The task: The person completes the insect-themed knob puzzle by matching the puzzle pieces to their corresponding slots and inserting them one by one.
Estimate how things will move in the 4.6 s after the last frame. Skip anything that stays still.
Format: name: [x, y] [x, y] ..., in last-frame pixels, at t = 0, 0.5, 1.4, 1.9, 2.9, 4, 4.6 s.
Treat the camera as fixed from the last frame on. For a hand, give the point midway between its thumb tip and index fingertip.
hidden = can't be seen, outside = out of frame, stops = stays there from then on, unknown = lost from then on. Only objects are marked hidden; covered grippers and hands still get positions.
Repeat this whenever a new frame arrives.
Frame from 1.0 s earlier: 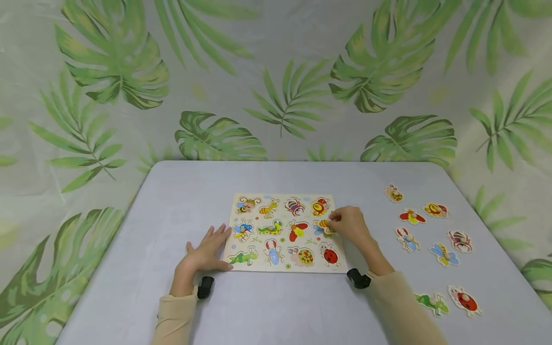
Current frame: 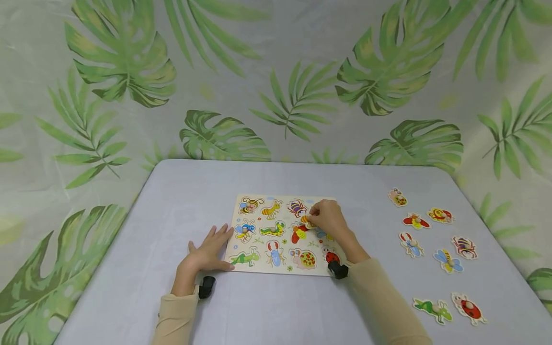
orange ant puzzle piece: [309, 220] [297, 218] [277, 212] [273, 211] stops
right hand: [312, 217] [300, 215] [283, 212] [276, 210] [275, 209] [291, 208] [320, 209]

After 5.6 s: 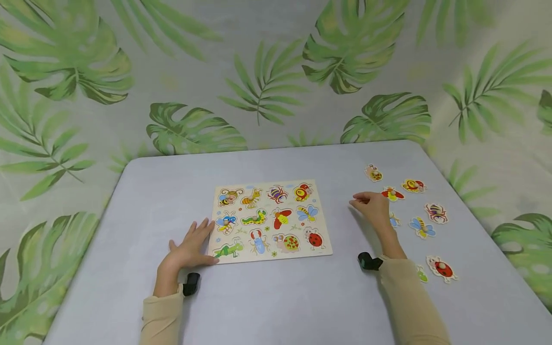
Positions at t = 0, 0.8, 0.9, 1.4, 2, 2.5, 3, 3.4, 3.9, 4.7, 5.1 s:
blue stag beetle puzzle piece: [392, 219] [392, 219] [392, 219] [388, 216] [387, 215] [383, 215] [368, 217] [357, 219] [342, 221] [319, 227] [307, 231]
right hand: [356, 199] [389, 207] [390, 208] [390, 213] [389, 214] [386, 213] [372, 215] [361, 216] [346, 220] [325, 225] [310, 229]

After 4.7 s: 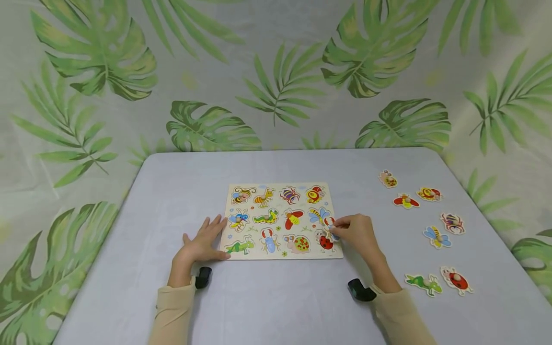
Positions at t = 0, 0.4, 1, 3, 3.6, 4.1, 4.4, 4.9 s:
blue stag beetle puzzle piece: [330, 229] [318, 232] [299, 236] [269, 240] stops
right hand: [336, 228] [320, 231] [303, 234] [272, 240] [273, 241] [290, 239] [307, 236] [336, 238]

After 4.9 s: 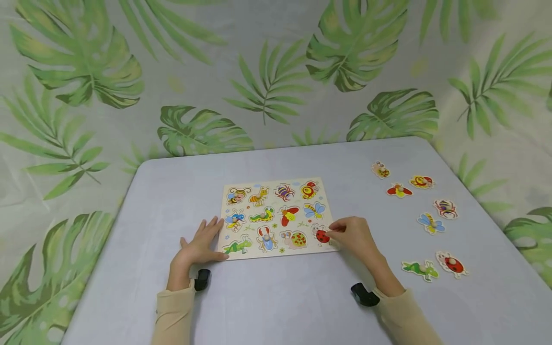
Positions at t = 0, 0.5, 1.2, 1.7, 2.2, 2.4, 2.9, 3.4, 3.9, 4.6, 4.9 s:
green mantis puzzle piece: [419, 269] [419, 269] [419, 269] [419, 269] [418, 270] [414, 267] [397, 258] [375, 248] [351, 240] [317, 235] [302, 235]
right hand: [332, 232] [369, 238] [410, 258] [423, 265] [423, 268] [420, 266] [403, 256] [381, 246] [357, 238] [322, 231] [306, 230]

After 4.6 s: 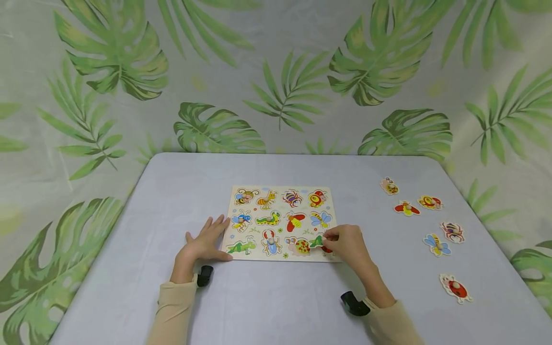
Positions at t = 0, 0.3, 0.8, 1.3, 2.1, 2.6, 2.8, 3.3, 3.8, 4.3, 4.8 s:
green mantis puzzle piece: [323, 242] [307, 241] [288, 243] [269, 246] [242, 246] stops
right hand: [327, 239] [312, 237] [292, 240] [276, 245] [253, 243] [248, 244] [248, 245] [248, 245] [257, 243] [282, 233] [314, 231]

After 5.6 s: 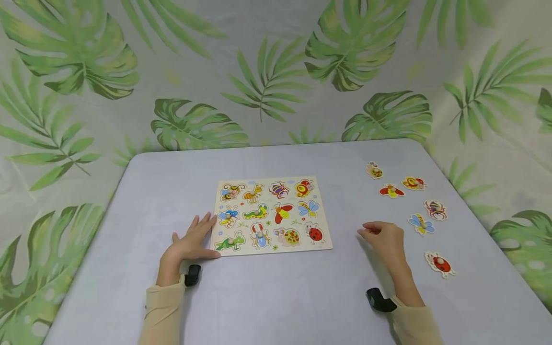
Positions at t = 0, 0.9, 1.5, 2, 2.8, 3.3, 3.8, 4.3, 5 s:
red ladybug puzzle piece: [440, 264] [440, 264] [439, 264] [436, 262] [421, 254] [397, 247] [376, 242] [357, 238] [338, 235]
right hand: [364, 228] [436, 249] [443, 259] [439, 259] [424, 252] [401, 246] [380, 241] [360, 237] [340, 234]

